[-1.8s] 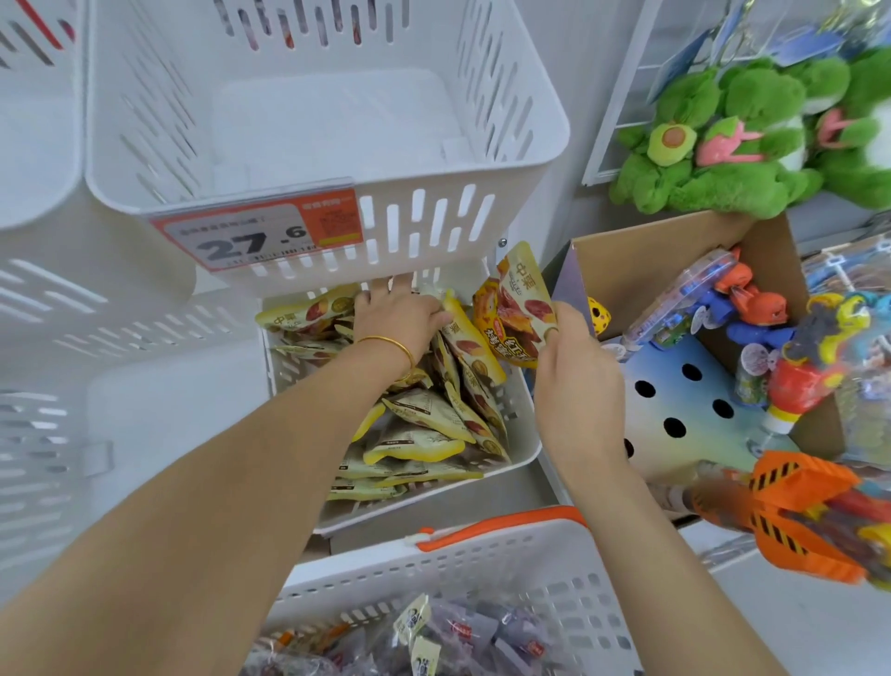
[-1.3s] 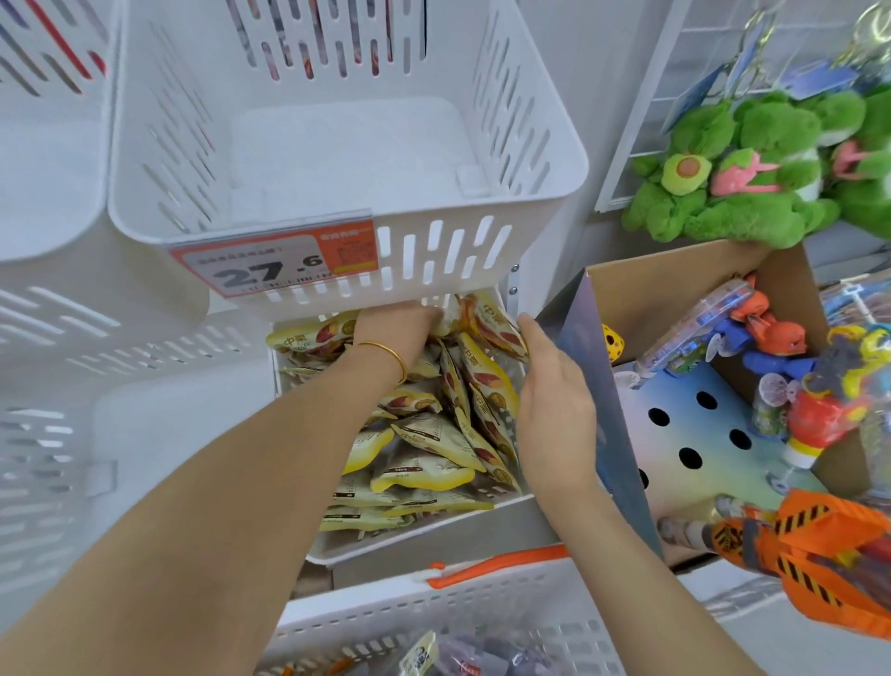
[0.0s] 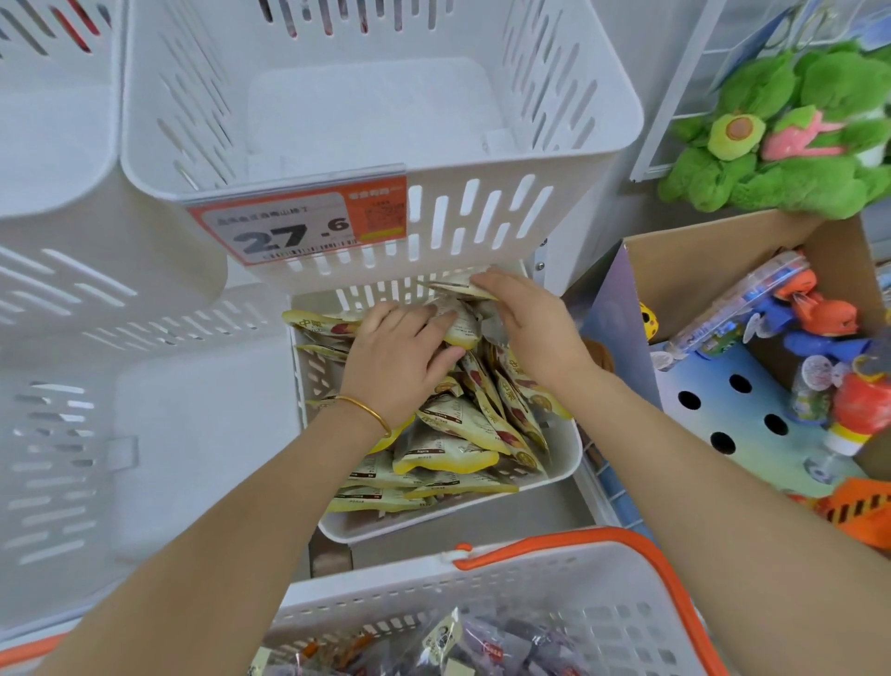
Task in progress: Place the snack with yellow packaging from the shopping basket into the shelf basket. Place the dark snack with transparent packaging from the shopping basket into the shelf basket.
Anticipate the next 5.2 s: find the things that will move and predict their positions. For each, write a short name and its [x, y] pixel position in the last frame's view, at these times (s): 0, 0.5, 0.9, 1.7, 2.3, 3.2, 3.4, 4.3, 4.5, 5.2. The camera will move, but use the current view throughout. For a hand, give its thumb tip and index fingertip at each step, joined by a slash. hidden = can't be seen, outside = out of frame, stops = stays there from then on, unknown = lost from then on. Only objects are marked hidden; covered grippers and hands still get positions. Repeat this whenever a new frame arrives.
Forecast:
clear packet of dark snacks: hidden hidden hidden hidden outside outside outside outside outside [105, 558]
clear packet of dark snacks: hidden hidden hidden hidden outside outside outside outside outside [102, 533]
left hand: [457, 342]/[445, 318] [435, 325]/[429, 289] [447, 329]/[444, 277] [367, 383]/[369, 315] outside outside outside outside outside outside
right hand: [505, 307]/[477, 278] [488, 332]/[496, 281] [467, 340]/[501, 287] [506, 382]/[505, 336] outside outside outside outside outside [106, 563]/[88, 526]

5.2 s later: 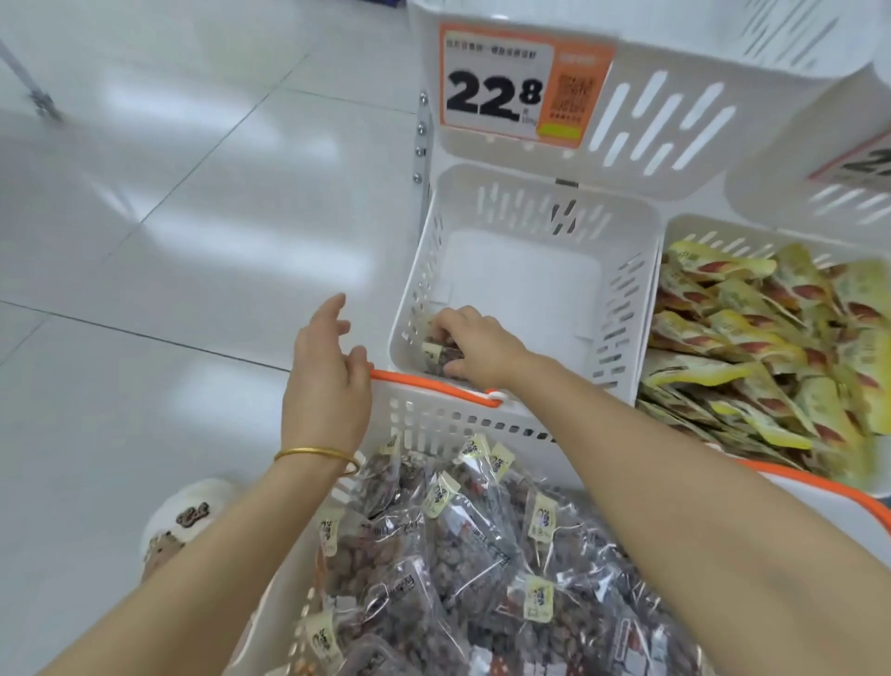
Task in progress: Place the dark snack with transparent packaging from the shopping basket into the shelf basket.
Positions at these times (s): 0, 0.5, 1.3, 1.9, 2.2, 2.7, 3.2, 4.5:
clear packet of dark snacks: hidden hidden [460, 550] [460, 550] [489, 592] [552, 609] outside [503, 299]
clear packet of dark snacks: hidden hidden [375, 562] [375, 562] [396, 544] [406, 553] [442, 578] [502, 265]
left hand: [353, 343]/[342, 291] [343, 355]/[350, 302] [354, 358]/[368, 311] [397, 467]/[396, 459] [384, 546]/[369, 503] [420, 498]/[415, 490] [460, 506]/[455, 491] [404, 314]/[396, 258]
right hand: [447, 364]/[439, 332] [460, 358]/[448, 320] [456, 361]/[464, 325] [475, 526]/[504, 525] [514, 569]/[530, 573] [626, 594]/[609, 545] [742, 579]/[733, 602] [530, 279]/[542, 259]

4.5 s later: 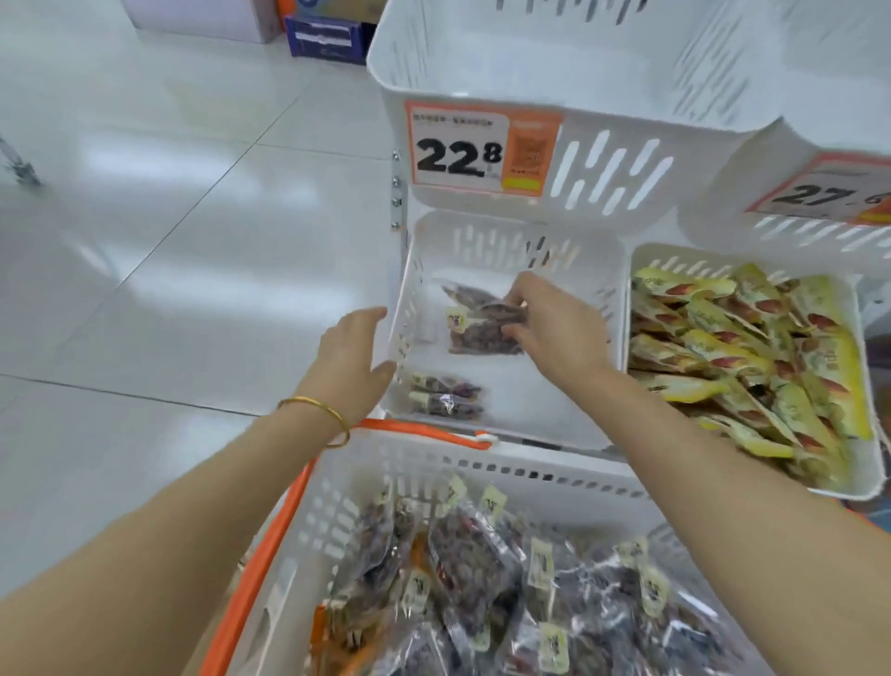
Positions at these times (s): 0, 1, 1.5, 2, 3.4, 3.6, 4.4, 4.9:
clear packet of dark snacks: [484, 334] [440, 361] [447, 364] stops
clear packet of dark snacks: [482, 302] [443, 339] [449, 347] stops
clear packet of dark snacks: [473, 557] [473, 557] [473, 557] [472, 552] [682, 534] [676, 548] [655, 588] [720, 669]
clear packet of dark snacks: [379, 544] [379, 544] [379, 544] [382, 568] [552, 541] [569, 538] [541, 566] [525, 589]
left hand: [391, 356]/[379, 303] [395, 384]/[398, 318] [391, 375]/[390, 318] [386, 533]/[380, 501] [518, 588]/[536, 591] [531, 572]/[526, 461] [573, 618]/[525, 424] [534, 565]/[508, 483]
right hand: [509, 313]/[519, 294] [458, 358]/[452, 326] [476, 355]/[469, 308] [468, 548]/[499, 515] [810, 515]/[704, 470] [788, 520]/[694, 481] [732, 544]/[663, 527] [792, 583]/[809, 605]

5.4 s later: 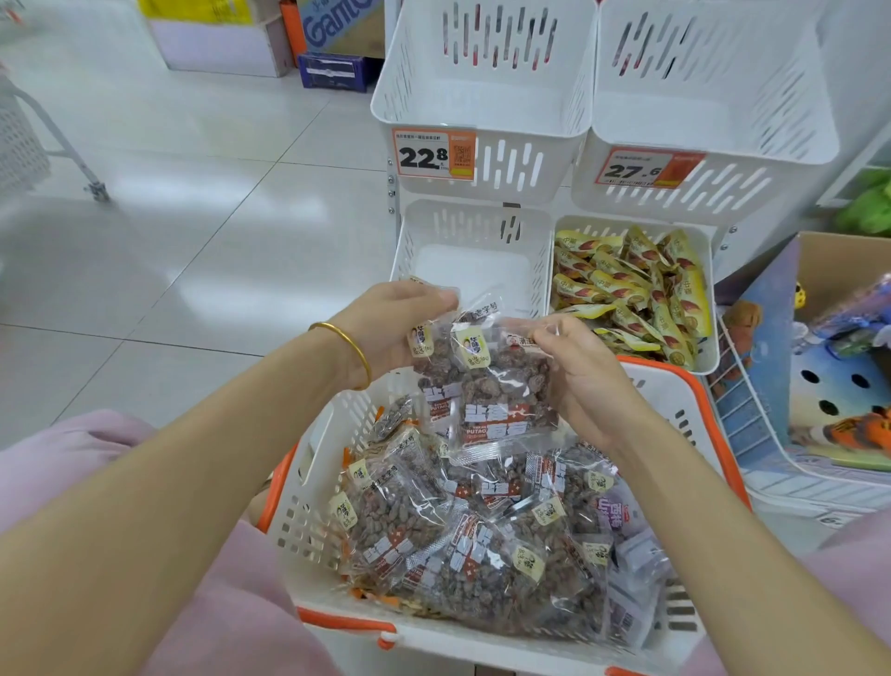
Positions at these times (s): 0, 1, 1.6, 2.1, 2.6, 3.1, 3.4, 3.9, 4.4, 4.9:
clear packet of dark snacks: [504, 390] [481, 284] [431, 282] stops
clear packet of dark snacks: [441, 369] [461, 263] [434, 271] stops
clear packet of dark snacks: hidden hidden hidden hidden [492, 458] [493, 476] [491, 450] [520, 440] [505, 445] [532, 384]
clear packet of dark snacks: hidden hidden hidden hidden hidden [410, 477] [412, 471] [410, 425] [440, 430] [473, 357]
left hand: [458, 295]/[464, 306] [452, 282]/[435, 221] [422, 301]/[407, 263] [412, 304]/[403, 267] [411, 334]/[422, 310] [407, 483]/[404, 450] [399, 484]/[391, 469] [434, 346]/[426, 356] [486, 351]/[453, 369] [480, 320]/[494, 327]
right hand: [526, 332]/[525, 340] [485, 283]/[489, 240] [449, 286]/[443, 263] [444, 282]/[446, 253] [493, 372]/[479, 358] [492, 438]/[494, 435] [500, 411]/[508, 407] [529, 377]/[524, 375] [508, 387]/[514, 391] [553, 339]/[557, 345]

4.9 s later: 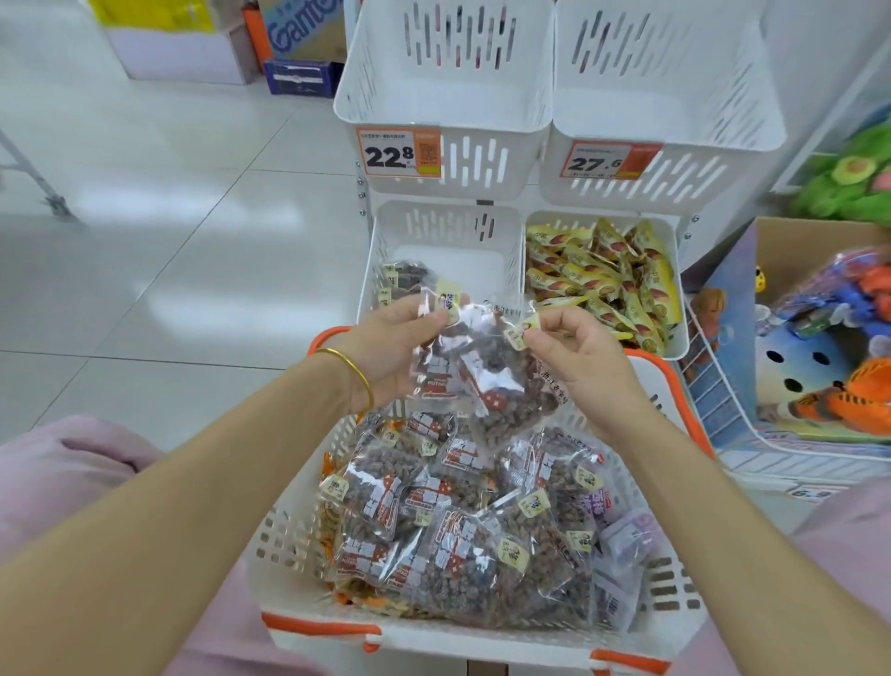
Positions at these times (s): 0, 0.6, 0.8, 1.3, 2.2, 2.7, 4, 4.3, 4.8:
clear packet of dark snacks: [504, 374] [485, 366] [477, 359] [453, 247] [404, 259] stops
clear packet of dark snacks: [445, 351] [451, 347] [446, 341] [455, 232] [404, 247] stops
clear packet of dark snacks: hidden [549, 458] [549, 458] [549, 458] [549, 458] [549, 458] [594, 408] [535, 406] [520, 415]
clear packet of dark snacks: hidden [464, 462] [464, 462] [464, 462] [464, 462] [464, 462] [465, 400] [454, 387] [487, 403]
left hand: [450, 314]/[465, 320] [482, 370]/[475, 294] [471, 357]/[469, 272] [405, 267]/[381, 226] [408, 297]/[391, 253] [422, 342]/[416, 295] [455, 332]/[443, 347] [455, 324]/[456, 337] [520, 392]/[491, 323]
right hand: [523, 329]/[527, 335] [485, 349]/[482, 278] [484, 350]/[478, 290] [463, 245]/[462, 215] [414, 256]/[408, 246] [489, 353]/[476, 329] [606, 352]/[602, 364] [564, 356]/[562, 366] [541, 348]/[542, 344]

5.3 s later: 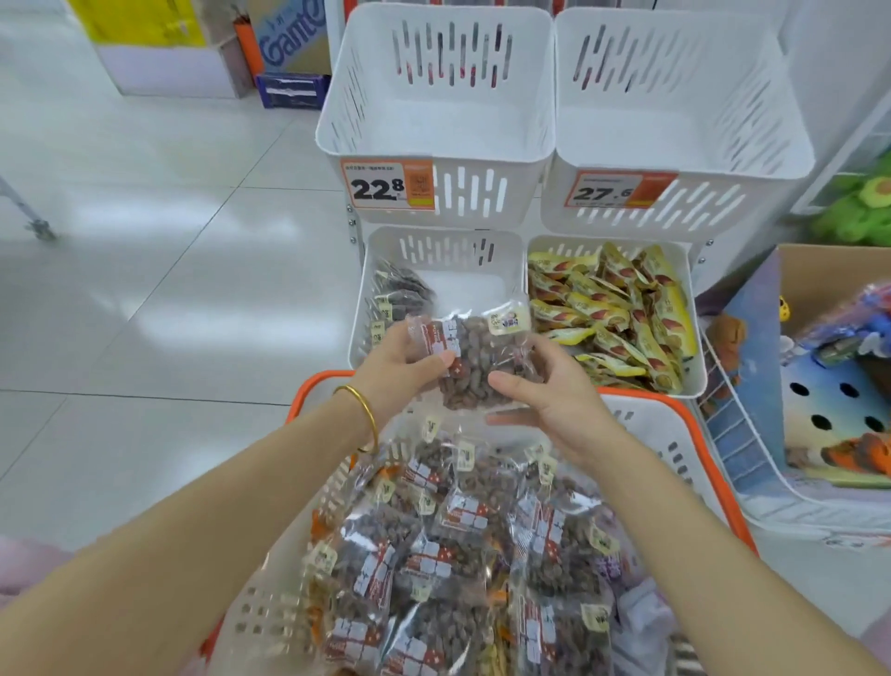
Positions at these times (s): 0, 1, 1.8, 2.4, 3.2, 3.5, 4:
clear packet of dark snacks: [477, 358] [455, 364] [446, 364] [450, 365] stops
left hand: [454, 355]/[439, 324] [395, 340]/[404, 312] [403, 338]/[407, 322] [401, 344]/[404, 327] stops
right hand: [487, 374]/[500, 337] [458, 369]/[459, 342] [430, 358]/[441, 340] [466, 369]/[449, 342] [459, 354]/[461, 334] [464, 371]/[456, 352] [455, 368]/[456, 339]

